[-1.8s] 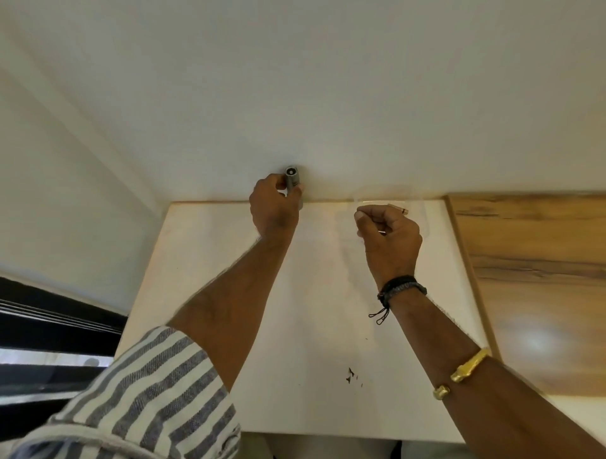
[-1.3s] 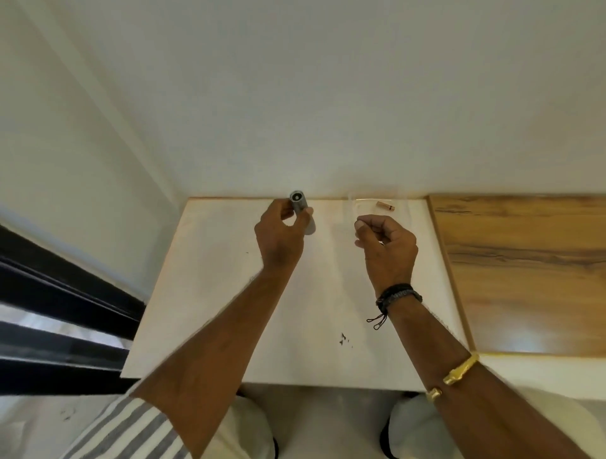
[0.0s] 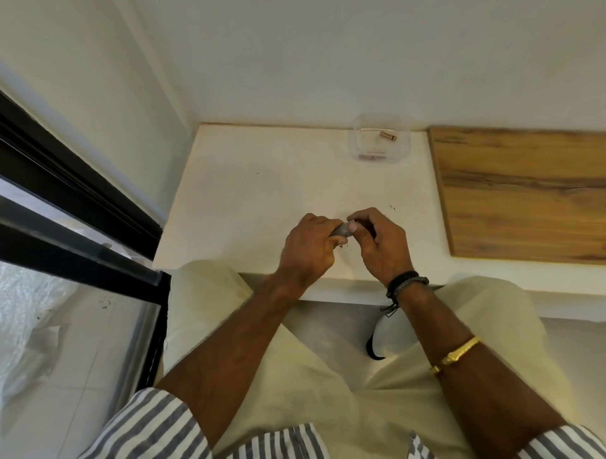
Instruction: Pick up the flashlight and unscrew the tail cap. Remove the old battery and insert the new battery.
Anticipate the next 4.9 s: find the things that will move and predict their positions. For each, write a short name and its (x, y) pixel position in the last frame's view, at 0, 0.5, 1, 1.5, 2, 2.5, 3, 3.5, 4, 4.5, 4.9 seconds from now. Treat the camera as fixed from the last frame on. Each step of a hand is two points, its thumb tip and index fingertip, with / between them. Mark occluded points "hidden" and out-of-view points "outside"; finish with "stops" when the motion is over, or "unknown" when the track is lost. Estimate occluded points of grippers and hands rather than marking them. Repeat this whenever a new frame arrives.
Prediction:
gray flashlight tail cap: (349, 228) (350, 233) (350, 233) (350, 232) (351, 233) (352, 233) (351, 234) (352, 235) (362, 224) (394, 215) (393, 220)
right hand: (353, 222)/(351, 220) (355, 235)/(350, 226) (353, 238)/(349, 227) (350, 236)/(350, 226) (353, 238)/(351, 227) (354, 238)/(352, 227) (351, 239)/(349, 227) (351, 238)/(351, 228) (361, 232)/(362, 214) (391, 215)/(397, 211) (393, 219)/(399, 217)

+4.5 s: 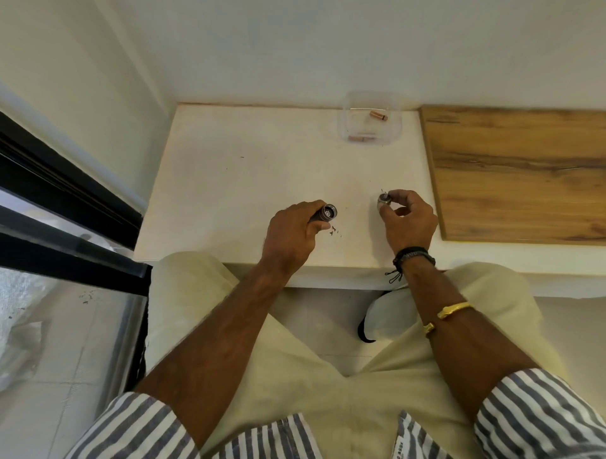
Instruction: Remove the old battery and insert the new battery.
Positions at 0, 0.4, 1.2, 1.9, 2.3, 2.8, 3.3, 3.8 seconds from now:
gray metal flashlight body: (319, 216) (319, 213) (338, 217) (313, 182) stops
black battery holder: hidden hidden hidden (363, 204) (360, 201) (359, 201) (342, 211) (338, 222)
silver and orange battery: hidden hidden hidden (363, 202) (361, 200) (360, 200) (342, 209) (341, 223)
left hand: (324, 220)/(325, 210) (324, 219)/(326, 210) (326, 216)/(340, 209) (314, 188)/(316, 178) (314, 183)/(312, 171) (312, 191)/(305, 166) (330, 215)/(327, 197) (333, 226)/(334, 209)
right hand: (382, 199)/(388, 195) (383, 203)/(389, 200) (354, 219)/(343, 215) (373, 211)/(372, 205) (372, 210)/(370, 204) (371, 211)/(369, 204) (356, 217)/(352, 210) (345, 221)/(343, 220)

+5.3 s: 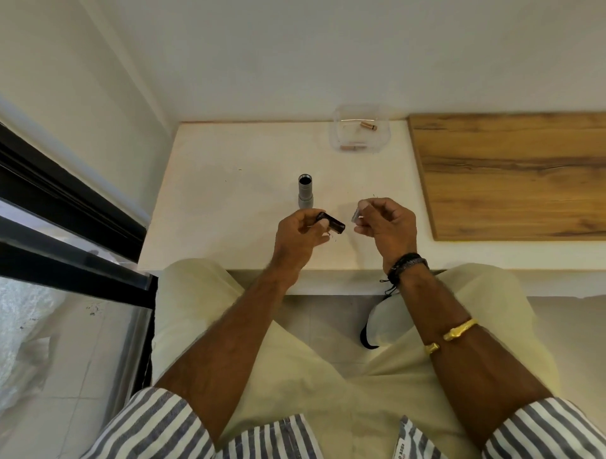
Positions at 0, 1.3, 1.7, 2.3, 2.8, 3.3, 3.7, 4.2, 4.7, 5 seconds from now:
black battery holder: (331, 222) (330, 227) (328, 231) (326, 235) (324, 232) (323, 232) (325, 232) (324, 229) (331, 233) (333, 235)
silver and orange battery: (358, 213) (380, 206) stops
black and orange battery: hidden (331, 228) (330, 231) (329, 235) (327, 232) (377, 202) (388, 206) stops
copper-colored battery: hidden hidden hidden hidden hidden hidden hidden (326, 229) (334, 234) (336, 237)
left hand: (324, 221)/(323, 214) (326, 223)/(333, 213) (321, 226)/(326, 221) (323, 226)/(325, 227) (320, 225)/(322, 225) (323, 227)/(324, 220) (320, 233)/(328, 220) (321, 228)/(328, 217) (326, 233)/(330, 218) (328, 235)/(329, 219)
right hand: (363, 204)/(361, 205) (384, 207)/(386, 203) (339, 237)/(336, 224) (336, 241)/(330, 229) (338, 238)/(329, 235) (380, 207)/(382, 202) (391, 206)/(393, 204) (382, 206)/(384, 203) (336, 229)/(336, 226) (338, 232)/(337, 230)

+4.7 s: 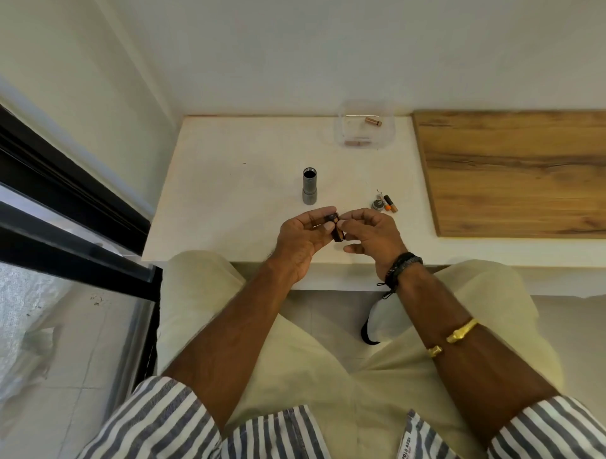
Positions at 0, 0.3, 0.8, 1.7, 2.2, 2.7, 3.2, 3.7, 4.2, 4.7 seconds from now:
black battery holder: (335, 227) (336, 229) (337, 236) (334, 224) (333, 222) (333, 219) (338, 216) stops
copper-colored battery: (338, 228) (340, 231) (341, 238) (351, 218) (406, 197) (396, 202) stops
copper-colored battery: (363, 143) (363, 143) (363, 143) (363, 143) (363, 143) (363, 143) (363, 143) (363, 138) (356, 116) (356, 196)
left hand: (330, 227)/(334, 212) (332, 229)/(333, 214) (334, 234)/(336, 220) (328, 220)/(328, 211) (324, 219)/(327, 211) (326, 217)/(329, 210) (330, 212)/(333, 206) (330, 210)/(334, 204) (328, 208)/(332, 202) (326, 210)/(329, 201)
right hand: (340, 223)/(340, 221) (342, 226)/(341, 224) (341, 233)/(341, 230) (355, 213)/(357, 205) (405, 207)/(410, 200) (399, 208)/(402, 204) (376, 151)/(375, 143) (369, 126)/(365, 126) (363, 119)/(357, 112) (363, 203)/(351, 186)

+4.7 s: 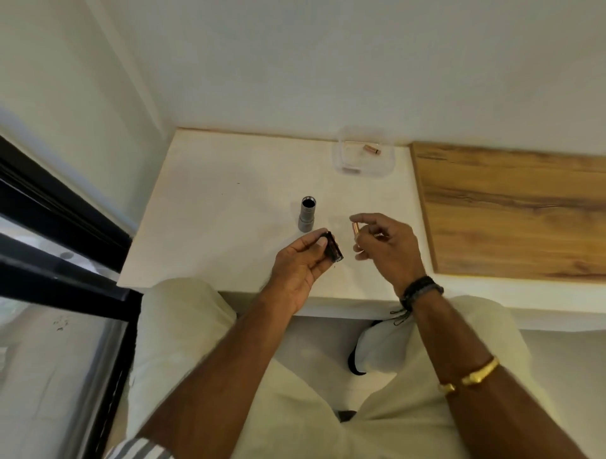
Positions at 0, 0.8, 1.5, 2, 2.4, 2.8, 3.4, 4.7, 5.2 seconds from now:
black battery holder: (332, 247) (346, 267) (343, 260) (334, 252) (338, 249) (337, 247) (328, 247) (341, 268) (344, 257)
copper-colored battery: (356, 230) (352, 264) (343, 260) (332, 253) (335, 250) hidden hidden hidden hidden
copper-colored battery: (351, 170) (351, 170) (351, 170) (351, 170) (351, 170) (354, 151) (363, 218) (345, 269) (344, 259)
left hand: (324, 242)/(327, 233) (343, 259)/(344, 248) (336, 255)/(340, 247) (328, 247)/(330, 240) (330, 244)/(335, 238) (329, 242)/(336, 234) (325, 245)/(331, 236) (339, 264)/(340, 253) (341, 254)/(346, 250)
right hand: (364, 238)/(352, 219) (355, 253)/(358, 245) (351, 256)/(346, 247) (372, 183)/(370, 176) (359, 160)/(356, 156) (355, 152)/(352, 147) (366, 231)/(363, 207) (351, 261)/(349, 251) (356, 246)/(360, 239)

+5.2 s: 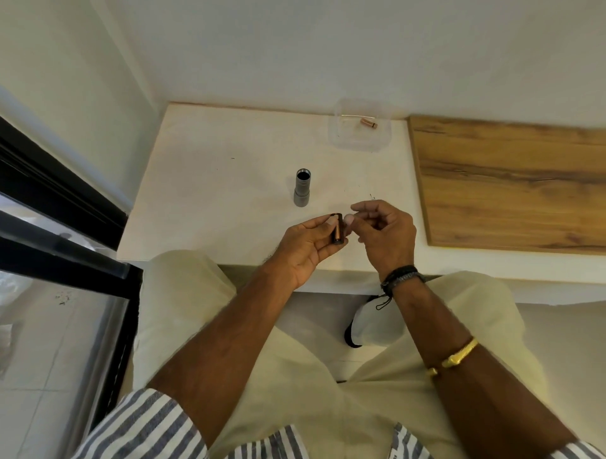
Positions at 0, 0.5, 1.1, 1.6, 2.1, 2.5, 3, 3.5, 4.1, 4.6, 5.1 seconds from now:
black battery holder: (338, 228) (326, 221) (326, 219) (326, 211) (323, 220) (325, 226) (326, 231) (325, 229) (342, 248) (332, 236) (345, 221)
copper-colored battery: (338, 230) (325, 223) hidden hidden (323, 221) (326, 229) hidden hidden hidden hidden hidden
copper-colored battery: (368, 123) (368, 123) (365, 125) (360, 110) (354, 174) (353, 215) (342, 229) (335, 234) (345, 248) hidden hidden
left hand: (335, 225)/(340, 221) (324, 218)/(329, 216) (319, 216)/(325, 212) (319, 209)/(328, 205) (316, 220)/(323, 206) (317, 228)/(325, 213) (319, 230)/(325, 216) (319, 228)/(324, 214) (334, 242)/(337, 231) (328, 232)/(326, 228) (304, 197)/(289, 191)
right hand: (349, 217)/(353, 209) (372, 141)/(372, 136) (372, 121)/(378, 114) (365, 108)/(368, 110) (358, 180)/(359, 168) (354, 227)/(353, 207) (344, 242)/(347, 223) (343, 241)/(340, 231) (347, 233)/(344, 232) (334, 247)/(336, 220) (341, 234)/(343, 208)

